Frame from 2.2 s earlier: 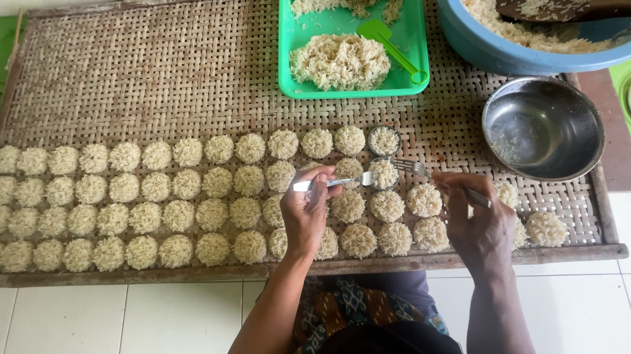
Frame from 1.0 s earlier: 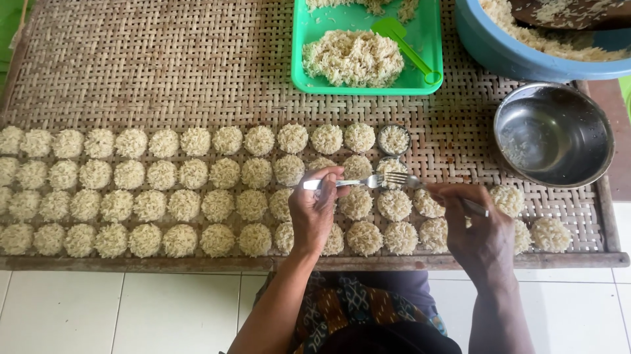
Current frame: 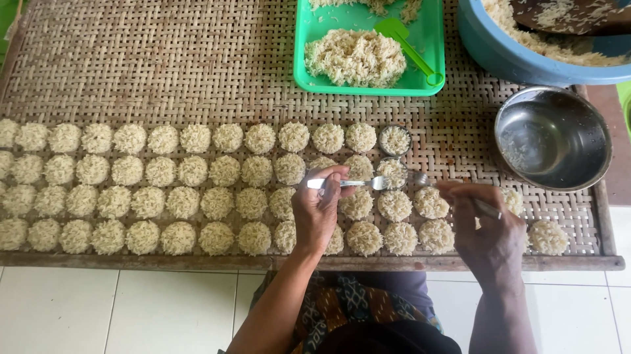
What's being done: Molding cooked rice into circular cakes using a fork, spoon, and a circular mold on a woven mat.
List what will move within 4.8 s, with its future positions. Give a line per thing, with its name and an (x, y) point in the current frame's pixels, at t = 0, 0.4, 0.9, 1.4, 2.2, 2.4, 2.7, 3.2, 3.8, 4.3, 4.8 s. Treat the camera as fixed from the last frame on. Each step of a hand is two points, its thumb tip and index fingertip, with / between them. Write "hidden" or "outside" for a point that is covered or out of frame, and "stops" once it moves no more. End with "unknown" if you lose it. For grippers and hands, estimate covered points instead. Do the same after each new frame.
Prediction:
shiny metal fork: (349, 183) (338, 173) (335, 174) (332, 177) (332, 177) (332, 177) (340, 181) (346, 179) (344, 180) (359, 182) (348, 172)
darker metal fork: (454, 194) (438, 181) (436, 174) (426, 177) (425, 185) (426, 185) (452, 188) (451, 184) (446, 189) (444, 191) (447, 178)
left hand: (338, 174)/(345, 168) (326, 167)/(332, 157) (323, 168)/(329, 159) (320, 171)/(326, 162) (318, 172)/(323, 163) (319, 173)/(326, 164) (330, 175)/(334, 165) (336, 174)/(340, 166) (335, 176)/(339, 167) (351, 179)/(354, 169) (339, 167)/(345, 159)
right hand: (463, 193)/(454, 193) (450, 185)/(443, 186) (447, 176)/(438, 176) (435, 180)/(427, 183) (436, 188)/(433, 183) (438, 190)/(438, 184) (467, 189)/(468, 184) (464, 185)/(462, 182) (457, 191)/(457, 187) (453, 197)/(453, 190) (459, 182)/(458, 178)

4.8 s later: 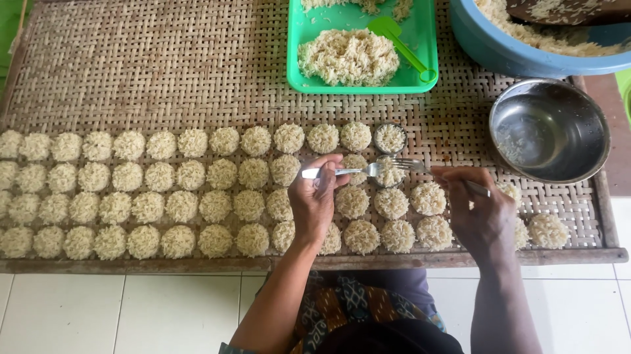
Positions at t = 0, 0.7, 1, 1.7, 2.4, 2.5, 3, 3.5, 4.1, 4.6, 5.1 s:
shiny metal fork: (342, 171) (337, 174) (338, 175) (339, 177) (344, 171) (343, 172) (342, 175) (328, 175) (326, 176) (327, 175) (333, 175)
darker metal fork: (441, 174) (443, 183) (442, 186) (422, 185) (437, 175) (449, 176) (447, 183) (436, 168) (418, 166) (416, 170) (437, 181)
left hand: (332, 167)/(339, 159) (325, 169)/(332, 160) (326, 170)/(332, 161) (328, 172)/(332, 164) (336, 166)/(342, 158) (335, 167)/(341, 160) (332, 171)/(338, 161) (317, 171)/(323, 161) (312, 170)/(320, 161) (316, 170)/(322, 160) (322, 171)/(326, 160)
right hand: (452, 178)/(451, 173) (456, 188)/(454, 182) (451, 193)/(451, 187) (430, 195)/(427, 186) (446, 181)/(445, 178) (457, 179)/(457, 177) (460, 185)/(458, 180) (447, 174)/(448, 172) (429, 170)/(421, 170) (427, 176)/(417, 175) (447, 182)/(446, 175)

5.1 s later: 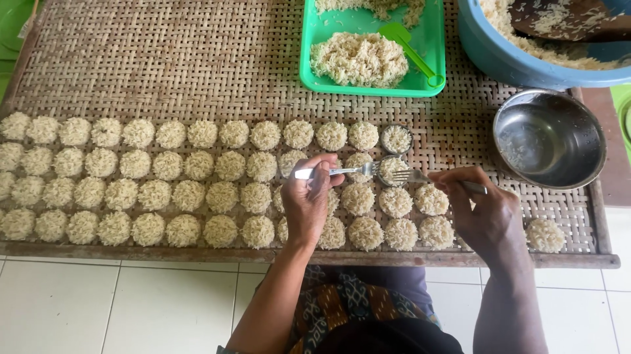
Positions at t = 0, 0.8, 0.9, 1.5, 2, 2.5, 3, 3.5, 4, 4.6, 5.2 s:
shiny metal fork: (338, 171) (369, 171) (390, 172) (319, 40) (289, 24) (289, 29) (290, 31) (292, 32) stops
darker metal fork: (439, 181) (373, 163) (387, 149) (303, 33) (276, 22) (274, 29) (280, 27) (282, 28) (286, 29) (286, 30) (287, 25)
green plastic spoon: (409, 50) (409, 50) (409, 50) (402, 33) (434, 38) (368, 69) (336, 46) (368, 6) (312, 19) stops
left hand: (328, 167)/(332, 157) (367, 168)/(373, 153) (396, 167)/(402, 148) (307, 34)/(310, 20) (275, 23)/(280, 16) (273, 29)/(272, 18) (279, 29)/(277, 18) (279, 29)/(279, 19) (283, 31)/(282, 19) (285, 32)/(285, 20) (289, 28)/(288, 19)
right hand: (448, 182)/(448, 176) (458, 181)/(459, 178) (444, 176)/(435, 170) (421, 64)/(422, 51) (482, 39)/(480, 51) (396, 81)/(398, 74) (377, 68)/(380, 66) (428, 41)/(427, 49) (370, 37)/(364, 22) (381, 50)/(391, 32) (394, 44)/(397, 25)

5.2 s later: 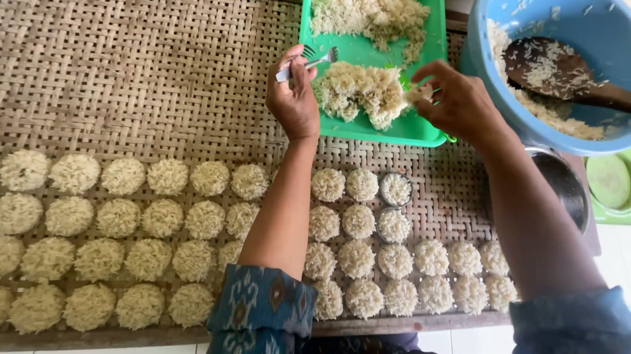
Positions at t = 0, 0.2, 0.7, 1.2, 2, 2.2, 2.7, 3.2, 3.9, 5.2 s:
small clump of cooked rice: (419, 94) (420, 100) (418, 92) (415, 97) (395, 189) (390, 192) stops
right hand: (413, 101)/(418, 81) (415, 113)/(423, 83) (412, 102)/(408, 90) (420, 106)/(422, 89) (402, 183)/(400, 181) (420, 179)/(405, 176) (414, 189)/(409, 183) (418, 193)/(406, 181) (413, 189)/(405, 182) (405, 198)/(407, 187)

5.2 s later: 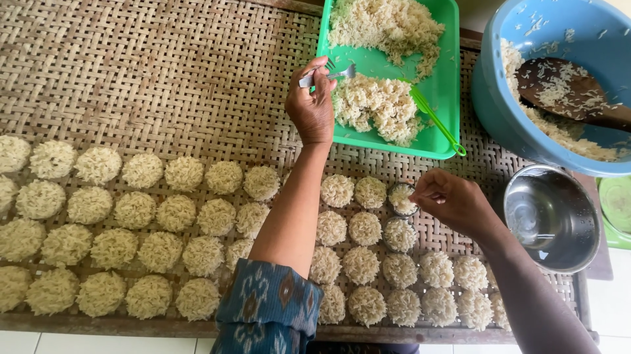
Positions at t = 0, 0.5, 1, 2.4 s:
shiny metal fork: (328, 77) (328, 76) (328, 76) (545, 195)
darker metal fork: (320, 70) (320, 69) (320, 69) (559, 213)
left hand: (325, 71)/(325, 61) (324, 70)/(325, 60) (325, 71)/(325, 60) (553, 182)/(554, 183)
right hand: (415, 205)/(418, 194) (428, 206)/(427, 196) (410, 202)/(416, 196) (551, 220)/(549, 193)

